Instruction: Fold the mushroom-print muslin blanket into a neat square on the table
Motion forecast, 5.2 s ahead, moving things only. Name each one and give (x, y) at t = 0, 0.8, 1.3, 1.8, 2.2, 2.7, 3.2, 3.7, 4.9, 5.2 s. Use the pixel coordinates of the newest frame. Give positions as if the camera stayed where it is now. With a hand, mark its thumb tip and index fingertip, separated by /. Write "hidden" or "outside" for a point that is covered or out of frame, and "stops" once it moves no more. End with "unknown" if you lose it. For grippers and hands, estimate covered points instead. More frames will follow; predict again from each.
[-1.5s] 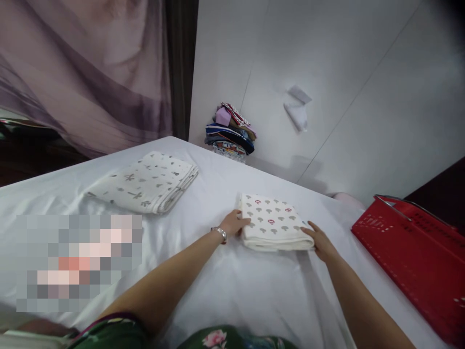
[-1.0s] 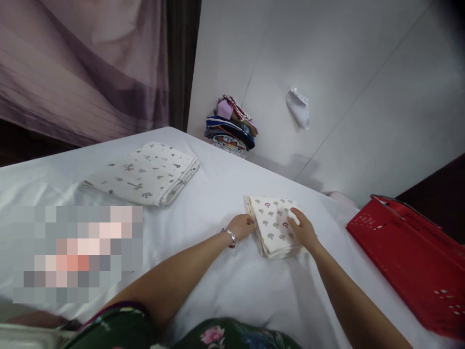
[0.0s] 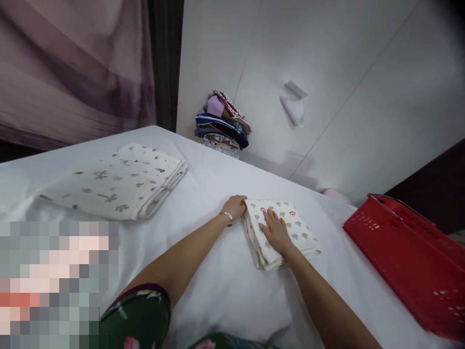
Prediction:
left hand: (243, 205)/(247, 199) (241, 204)/(245, 201) (242, 204)/(247, 200) (240, 212)/(239, 212) (255, 244)/(255, 246) (262, 243)/(259, 246) (266, 247)/(266, 250) (267, 250)/(265, 255) (256, 224)/(258, 228) (257, 229)/(258, 232)
right hand: (261, 225)/(263, 212) (262, 222)/(263, 210) (259, 234)/(258, 221) (260, 264)/(261, 239) (270, 266)/(266, 247) (278, 252)/(275, 242) (280, 250)/(277, 242) (280, 254)/(275, 245) (276, 251)/(273, 240) (279, 254)/(273, 243)

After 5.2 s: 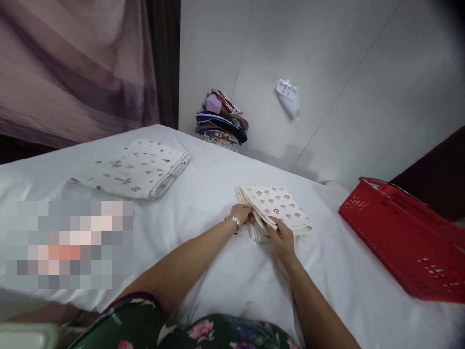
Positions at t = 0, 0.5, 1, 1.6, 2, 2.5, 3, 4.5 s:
left hand: (253, 210)/(254, 213) (252, 204)/(253, 210) (254, 207)/(253, 210) (253, 208)/(253, 198) (253, 209)/(250, 200) (254, 210)/(248, 202) (273, 232)/(274, 221) (269, 235)/(273, 222)
right hand: (270, 227)/(266, 218) (258, 238)/(256, 224) (261, 225)/(257, 214) (248, 236)/(248, 217) (275, 214)/(277, 205) (289, 213)/(290, 206) (311, 229)/(308, 219) (292, 220)/(291, 213)

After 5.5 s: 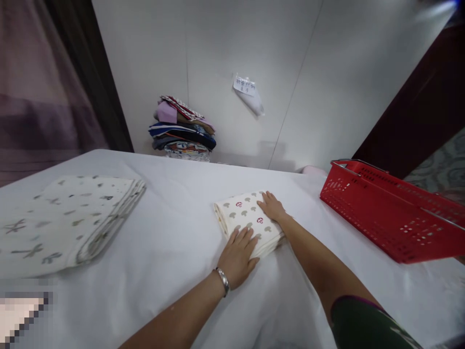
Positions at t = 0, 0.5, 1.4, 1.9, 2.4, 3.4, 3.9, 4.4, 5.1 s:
mushroom-print muslin blanket: (248, 222) (253, 222) (249, 221) (257, 223) (256, 224) (241, 210) stops
left hand: (257, 258)/(259, 238) (259, 259)/(260, 239) (258, 258)/(259, 238) (251, 242)/(250, 228) (226, 204)/(216, 200) (253, 218)/(251, 212) (269, 228)/(269, 225) (266, 228)/(269, 225) (253, 228)/(253, 228)
right hand: (259, 202)/(262, 194) (240, 210)/(241, 198) (259, 212)/(259, 201) unknown

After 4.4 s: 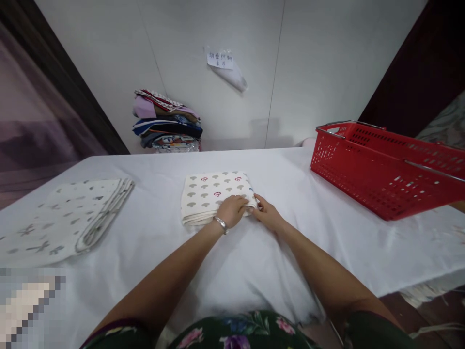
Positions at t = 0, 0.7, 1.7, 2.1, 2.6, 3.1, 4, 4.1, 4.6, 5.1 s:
left hand: (245, 207)/(248, 204) (230, 208)/(232, 208) (211, 211)/(212, 211) (212, 210)/(213, 214) (212, 213)/(213, 216) (213, 213)/(213, 215) (207, 210)/(214, 211) (206, 212)/(214, 214) (214, 214)/(216, 215) (212, 212)/(214, 213)
right hand: (250, 210)/(254, 195) (256, 210)/(251, 203) (240, 203)/(236, 206) (230, 209)/(227, 211) (231, 212)/(230, 215) (230, 210)/(230, 212) stops

